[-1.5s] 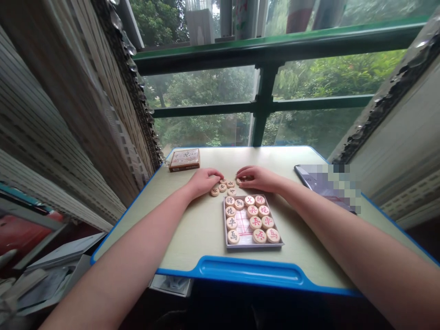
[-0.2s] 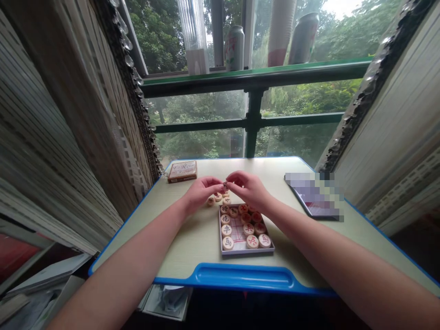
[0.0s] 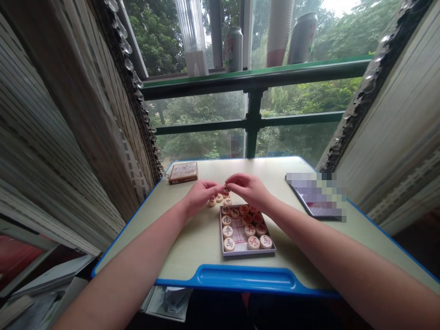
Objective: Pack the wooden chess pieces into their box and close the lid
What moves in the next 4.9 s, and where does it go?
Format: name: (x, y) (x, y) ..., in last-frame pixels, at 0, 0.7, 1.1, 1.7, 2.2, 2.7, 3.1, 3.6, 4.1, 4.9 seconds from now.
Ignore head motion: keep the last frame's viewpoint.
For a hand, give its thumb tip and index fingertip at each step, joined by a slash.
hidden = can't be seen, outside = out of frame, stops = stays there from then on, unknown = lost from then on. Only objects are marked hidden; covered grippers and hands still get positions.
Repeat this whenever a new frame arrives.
round wooden chess piece with black character: (226, 186) (228, 187) (228, 185) (227, 195) (232, 207) (233, 207) (233, 207) (233, 207) (236, 199) (241, 189)
left hand: (227, 188)/(225, 193) (226, 183)/(226, 190) (226, 184)/(226, 187) (225, 186)/(225, 188) (215, 186)/(219, 186) (218, 193)/(223, 193) (219, 194)/(224, 194) (219, 194)/(224, 194) (216, 195)/(222, 198) (213, 195)/(224, 184)
right hand: (227, 184)/(225, 185) (226, 190)/(224, 185) (226, 189)/(223, 184) (235, 214)/(224, 202) (236, 214)/(233, 212) (236, 215)/(233, 212) (237, 215)/(233, 212) (237, 214)/(232, 212) (240, 193)/(237, 193) (241, 191)/(239, 188)

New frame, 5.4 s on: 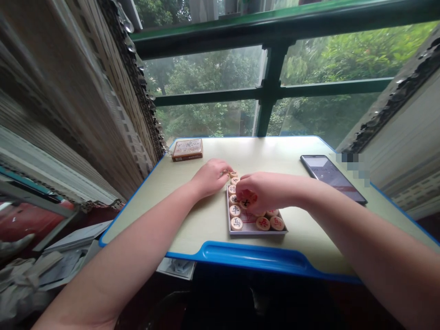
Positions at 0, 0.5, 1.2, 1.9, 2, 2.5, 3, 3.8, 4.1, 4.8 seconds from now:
left hand: (225, 174)/(233, 175) (235, 185)/(244, 176) (234, 198)/(247, 179) (237, 199)/(247, 181) (237, 199)/(248, 181) (237, 199)/(247, 181) (238, 199)/(247, 182) (233, 184)/(243, 177) (227, 173)/(232, 172) (224, 171)/(228, 172)
right hand: (253, 209)/(246, 203) (249, 205)/(247, 202) (247, 202)/(243, 201) (252, 202)/(247, 204) (251, 202)/(246, 203) (252, 201)/(247, 201) (248, 199)/(243, 201) (247, 192)/(245, 195) (251, 160)/(247, 161) (252, 173)/(249, 172)

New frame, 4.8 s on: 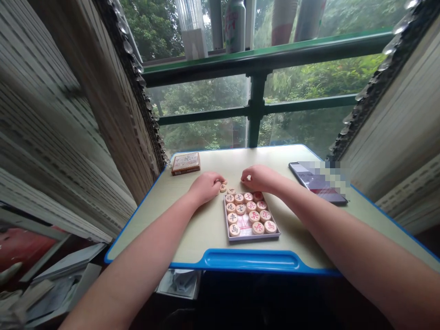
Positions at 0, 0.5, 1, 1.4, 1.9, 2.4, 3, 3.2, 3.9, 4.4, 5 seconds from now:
round wooden chess piece with black character: hidden hidden hidden (224, 189) (224, 189) (224, 189) (224, 189) (224, 189) (235, 185) (239, 188) (238, 193)
left hand: (220, 182)/(224, 183) (224, 181)/(221, 183) (224, 180)/(223, 183) (222, 178)/(222, 182) (222, 180)/(224, 179) (220, 183)/(226, 184) (217, 185)/(223, 184) (220, 184)/(222, 175) (236, 186)/(236, 175) (238, 192)/(240, 181) (234, 192)/(239, 187)
right hand: (246, 182)/(243, 181) (245, 180)/(245, 180) (237, 200)/(238, 195) (237, 211)/(244, 211) (240, 209)/(244, 211) (244, 200)/(244, 203) (238, 204)/(240, 202) (240, 197)/(244, 200) (242, 191)/(239, 181) (243, 193)/(242, 191) (240, 196)/(241, 193)

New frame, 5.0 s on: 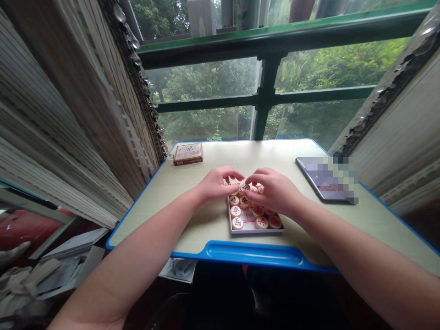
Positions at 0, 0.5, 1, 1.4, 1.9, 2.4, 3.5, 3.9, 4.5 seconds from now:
round wooden chess piece with black character: (243, 186) (246, 176) (243, 190) (248, 214) stops
left hand: (238, 185)/(244, 181) (244, 178)/(243, 178) (242, 188)/(242, 188) (229, 173)/(235, 179) (232, 178)/(236, 182) (234, 182)/(240, 184) (232, 189)/(242, 187) stops
right hand: (245, 190)/(246, 186) (245, 181)/(248, 177) (244, 194)/(242, 188) (248, 213)/(256, 212) (249, 215)/(249, 218) (246, 213)/(258, 222) (245, 214)/(257, 218) (247, 217)/(255, 218) (249, 215)/(252, 218)

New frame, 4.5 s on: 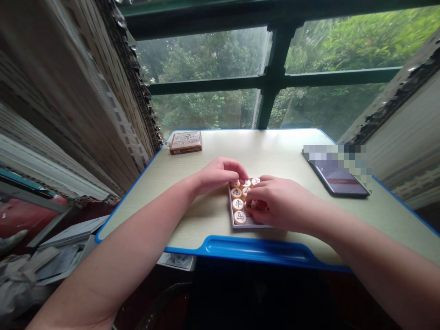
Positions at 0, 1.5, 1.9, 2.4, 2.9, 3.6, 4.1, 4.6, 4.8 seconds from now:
left hand: (235, 181)/(247, 180) (238, 184)/(247, 183) (237, 184)/(248, 182) (239, 184)/(248, 182) (237, 180)/(247, 179) (218, 182)/(230, 174) (224, 177)/(232, 174) (224, 171)/(223, 165) (221, 171)/(219, 170)
right hand: (253, 209)/(256, 212) (262, 204)/(266, 204) (269, 211)/(267, 210) (274, 217)/(260, 216) (272, 218)/(262, 217) (250, 175)/(242, 179) (260, 168)/(259, 169) stops

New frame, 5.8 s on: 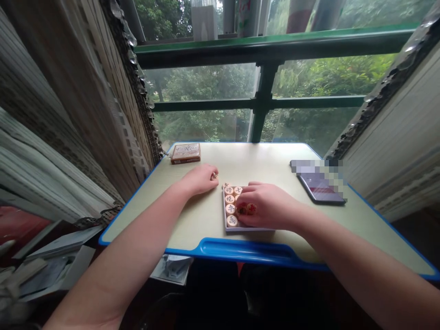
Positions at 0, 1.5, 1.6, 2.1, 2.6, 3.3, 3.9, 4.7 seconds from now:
round wooden chess piece with black character: (241, 212) (248, 220) stops
left hand: (216, 180)/(218, 176) (245, 225)/(242, 219) (245, 224)/(245, 219) (242, 221)/(243, 224) (241, 224)/(242, 229) (245, 230)/(246, 236) (247, 233)/(251, 238) (246, 230)/(244, 234)
right hand: (241, 215)/(239, 212) (251, 185)/(250, 189) (251, 185)/(250, 189) (251, 186)/(250, 190) (251, 186)/(252, 191) (250, 189)/(253, 194) (249, 191)/(253, 197) (251, 188)/(251, 194)

